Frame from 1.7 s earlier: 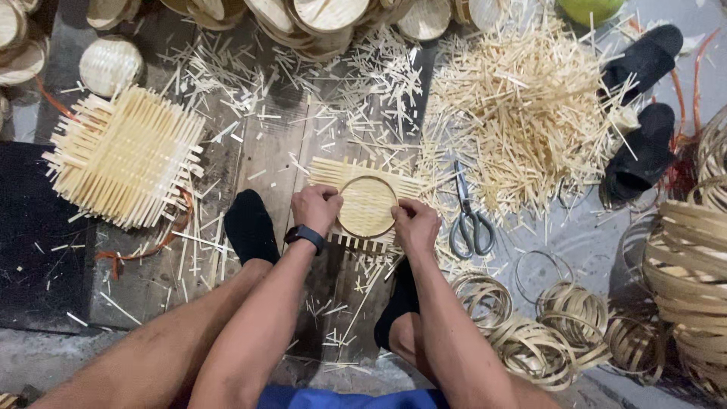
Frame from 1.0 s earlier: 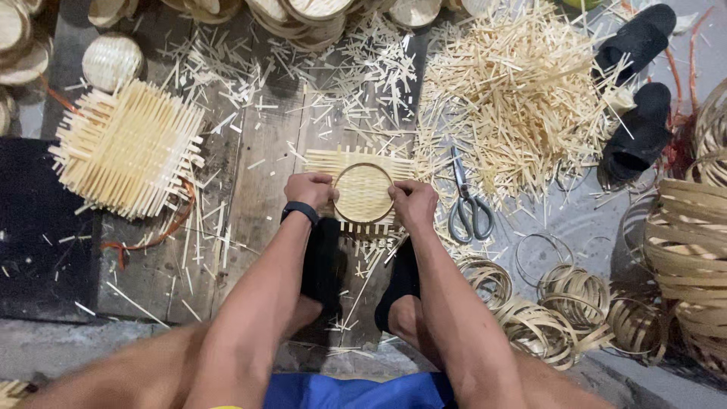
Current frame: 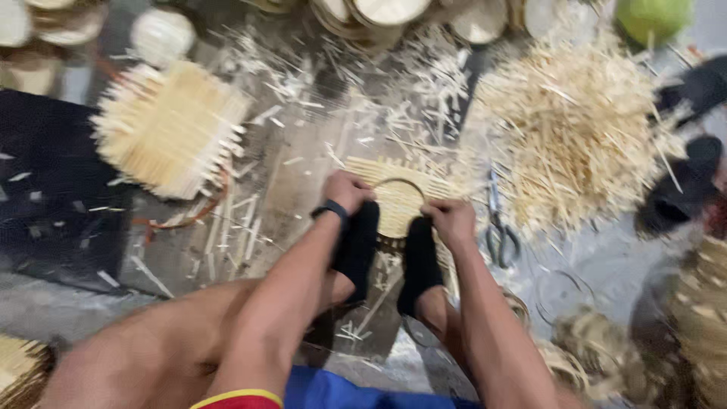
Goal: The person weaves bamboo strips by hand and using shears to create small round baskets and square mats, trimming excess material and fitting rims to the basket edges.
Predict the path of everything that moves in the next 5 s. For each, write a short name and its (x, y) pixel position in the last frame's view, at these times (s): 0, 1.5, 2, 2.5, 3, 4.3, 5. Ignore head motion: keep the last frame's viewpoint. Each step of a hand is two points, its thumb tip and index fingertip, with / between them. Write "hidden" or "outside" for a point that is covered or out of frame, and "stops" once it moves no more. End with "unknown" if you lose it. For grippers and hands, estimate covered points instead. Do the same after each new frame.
thin bamboo ring: (396, 208) (394, 206) hidden hidden hidden (422, 196) (415, 197)
square woven bamboo mat: (396, 204) (394, 203) (403, 207) (419, 195) (425, 186) (424, 197) (418, 196)
metal shears: (498, 227) (498, 227) (498, 227) (494, 225) (485, 234) (479, 209) (474, 209)
round wooden mold with block handle: hidden hidden (402, 199) (422, 191) (426, 187) (426, 195) (421, 198)
left hand: (373, 196)/(367, 190) (401, 175)/(400, 171) (387, 222)/(403, 221) (412, 208)/(423, 181) (428, 205)/(415, 177) (429, 212)/(426, 186) (408, 209)/(428, 192)
right hand: (424, 206)/(430, 202) (422, 201)/(425, 204) (523, 245)/(530, 242) (481, 259)/(501, 243) (477, 253)/(494, 241) (484, 221)/(494, 216) (476, 225)/(493, 218)

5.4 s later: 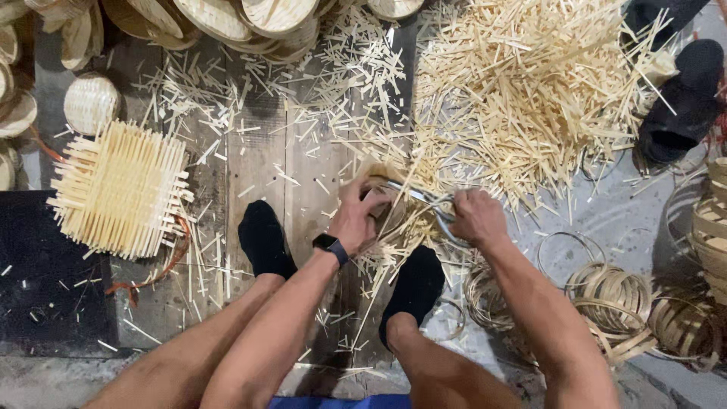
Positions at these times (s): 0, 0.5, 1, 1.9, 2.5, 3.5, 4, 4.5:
metal shears: (434, 202) (436, 202) (436, 205) (469, 197) (503, 175) (477, 169) stops
round wooden mold with block handle: (376, 206) (372, 205) (371, 206) (375, 209) (370, 202) (381, 213) (381, 213) (382, 224)
left hand: (366, 215)/(389, 195) (378, 219)/(380, 190) (383, 220)/(380, 193) (379, 227)/(394, 205) (367, 201)/(356, 179) (357, 187)/(353, 186) (359, 219)/(360, 219) (381, 206)/(374, 210)
right hand: (442, 215)/(462, 202) (450, 216)/(463, 201) (446, 222)/(465, 204) (471, 218)/(491, 211) (499, 181)/(506, 182) (409, 220)/(404, 221) (400, 222)/(402, 224) (380, 232)/(388, 234)

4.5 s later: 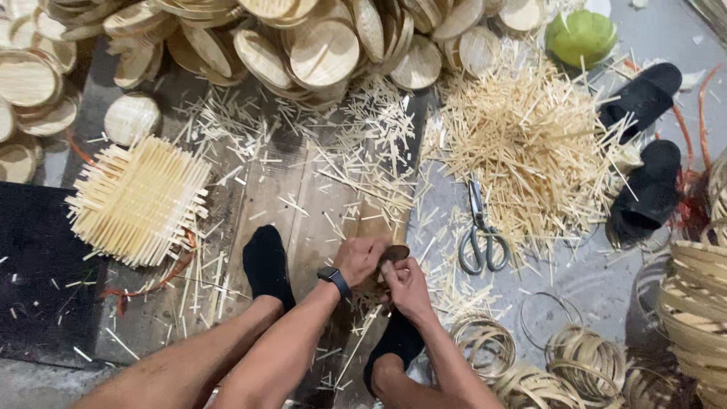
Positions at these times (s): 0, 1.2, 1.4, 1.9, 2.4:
round wooden mold with block handle: (389, 259) (361, 250) (354, 239) stops
square woven bamboo mat: (140, 201) (140, 201) (140, 201) (135, 190) (148, 169)
left hand: (390, 241)/(382, 246) (354, 234)/(351, 229) (263, 192)/(254, 187) (123, 231)/(107, 238) (93, 220)/(79, 227)
right hand: (386, 267)/(393, 271) (394, 243)/(381, 245) (380, 245)/(373, 245) (379, 257)/(375, 267) (378, 255)/(373, 265)

